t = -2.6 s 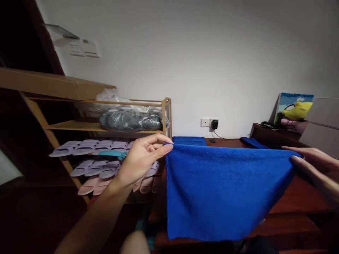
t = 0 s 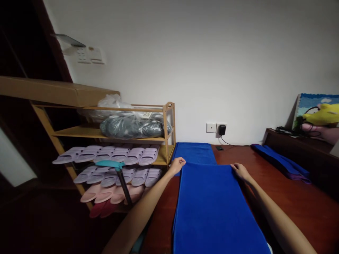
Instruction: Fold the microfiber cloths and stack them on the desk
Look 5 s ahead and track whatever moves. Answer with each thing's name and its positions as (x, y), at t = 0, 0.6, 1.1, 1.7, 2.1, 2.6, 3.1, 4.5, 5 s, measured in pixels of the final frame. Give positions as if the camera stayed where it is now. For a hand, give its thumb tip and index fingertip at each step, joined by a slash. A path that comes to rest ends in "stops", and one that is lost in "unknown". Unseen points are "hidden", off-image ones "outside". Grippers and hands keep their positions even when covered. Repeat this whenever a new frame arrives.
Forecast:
blue microfiber cloth: (215, 208) (216, 199) (215, 201) (215, 202) (214, 202) (214, 201) (213, 200) (213, 204) (211, 204)
left hand: (187, 162)/(186, 164) (187, 158)/(188, 158) (185, 168)/(184, 171) (186, 214)/(181, 217) (183, 222)/(178, 219) (181, 234)/(186, 231) (179, 221)/(182, 224) (183, 226)/(192, 201) (198, 170)/(196, 162)
right hand: (231, 164)/(234, 170) (228, 161)/(229, 165) (229, 166)/(232, 165) (246, 225)/(242, 210) (254, 245)/(245, 227) (264, 240)/(256, 232) (273, 238)/(261, 228) (252, 225)/(242, 202) (219, 172)/(220, 165)

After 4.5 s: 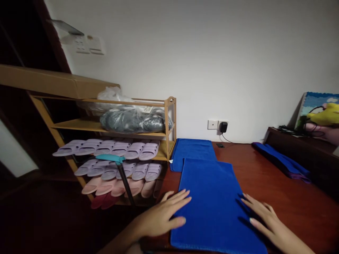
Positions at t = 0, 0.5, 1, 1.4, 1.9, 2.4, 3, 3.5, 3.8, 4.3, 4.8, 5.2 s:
blue microfiber cloth: (213, 200) (211, 200) (211, 198) (211, 198) (213, 203) (213, 199) (202, 165) (198, 155) (196, 162) (195, 164) stops
left hand: (184, 221)/(193, 197) (198, 166)/(196, 158) (188, 160)/(187, 159) (186, 160)/(187, 156) (186, 166)/(187, 160) (187, 156)/(183, 156) (175, 129)/(174, 129) (175, 121)/(174, 121) (180, 130)/(179, 131) (184, 145)/(180, 137) (188, 151)/(186, 147) (193, 160)/(190, 153)
right hand: (252, 221)/(242, 199) (220, 169)/(220, 162) (228, 164)/(229, 164) (228, 162)/(227, 161) (230, 168)/(231, 169) (236, 161)/(239, 165) (232, 134)/(232, 137) (224, 126)/(225, 128) (217, 135)/(220, 139) (207, 147)/(210, 141) (202, 152)/(205, 147) (199, 157)/(201, 152)

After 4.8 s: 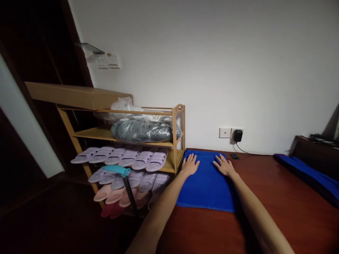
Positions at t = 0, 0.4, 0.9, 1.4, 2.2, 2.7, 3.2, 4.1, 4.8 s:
blue microfiber cloth: (207, 179) (208, 179) (207, 176) (206, 169) stops
blue microfiber cloth: (309, 174) (309, 174) (309, 174) (309, 174) (309, 174) (309, 174) (317, 176) (314, 231) (268, 241)
left hand: (198, 162)/(196, 156) (204, 174)/(200, 165) (206, 191)/(203, 177) (205, 182)/(202, 171) (204, 180)/(202, 170) unknown
right hand: (214, 163)/(217, 158) (211, 171)/(213, 163) (211, 190)/(213, 176) (210, 181)/(211, 170) (328, 196)/(330, 196) (322, 191)/(323, 194) (325, 178)/(324, 170) (307, 234)/(287, 199) (297, 207)/(298, 198)

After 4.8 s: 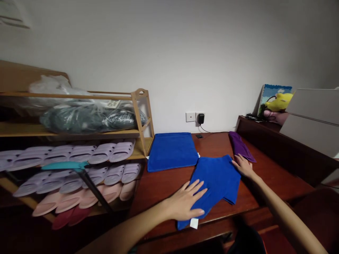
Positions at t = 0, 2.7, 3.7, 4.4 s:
blue microfiber cloth: (213, 183) (206, 205) (199, 202) (191, 189)
left hand: (203, 214)/(209, 189) (189, 175)/(187, 173) (163, 169)/(159, 173) (173, 173)/(171, 161)
right hand: (232, 161)/(234, 156) (214, 173)/(215, 164) unknown

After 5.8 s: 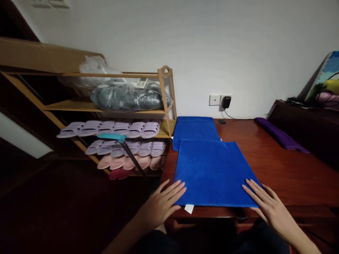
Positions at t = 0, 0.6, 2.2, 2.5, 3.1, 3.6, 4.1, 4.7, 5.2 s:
blue microfiber cloth: (213, 171) (214, 172) (240, 174) (240, 178) (230, 179) (231, 180) (227, 179) (220, 175) (225, 173)
left hand: (179, 205)/(189, 189) (172, 203)/(182, 197) (185, 194)/(190, 174) (177, 194)/(184, 177) (182, 148)/(185, 144) (180, 143)/(179, 143) (176, 138)/(173, 139) (169, 136)/(168, 138) (188, 163)/(191, 151)
right hand: (250, 206)/(244, 187) (222, 212)/(214, 196) unknown

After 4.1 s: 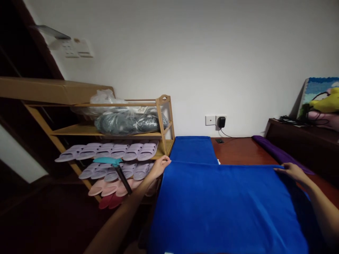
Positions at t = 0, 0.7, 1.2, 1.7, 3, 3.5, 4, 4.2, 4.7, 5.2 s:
blue microfiber cloth: (229, 208) (221, 203) (226, 200) (228, 201) stops
left hand: (172, 161)/(169, 163) (166, 158)/(165, 161) (182, 190)/(186, 175) (177, 209)/(184, 189) unknown
right hand: (275, 167)/(281, 172) (268, 162)/(275, 162) (270, 165)/(272, 163) (277, 166)/(278, 167) (316, 203)/(328, 213) unknown

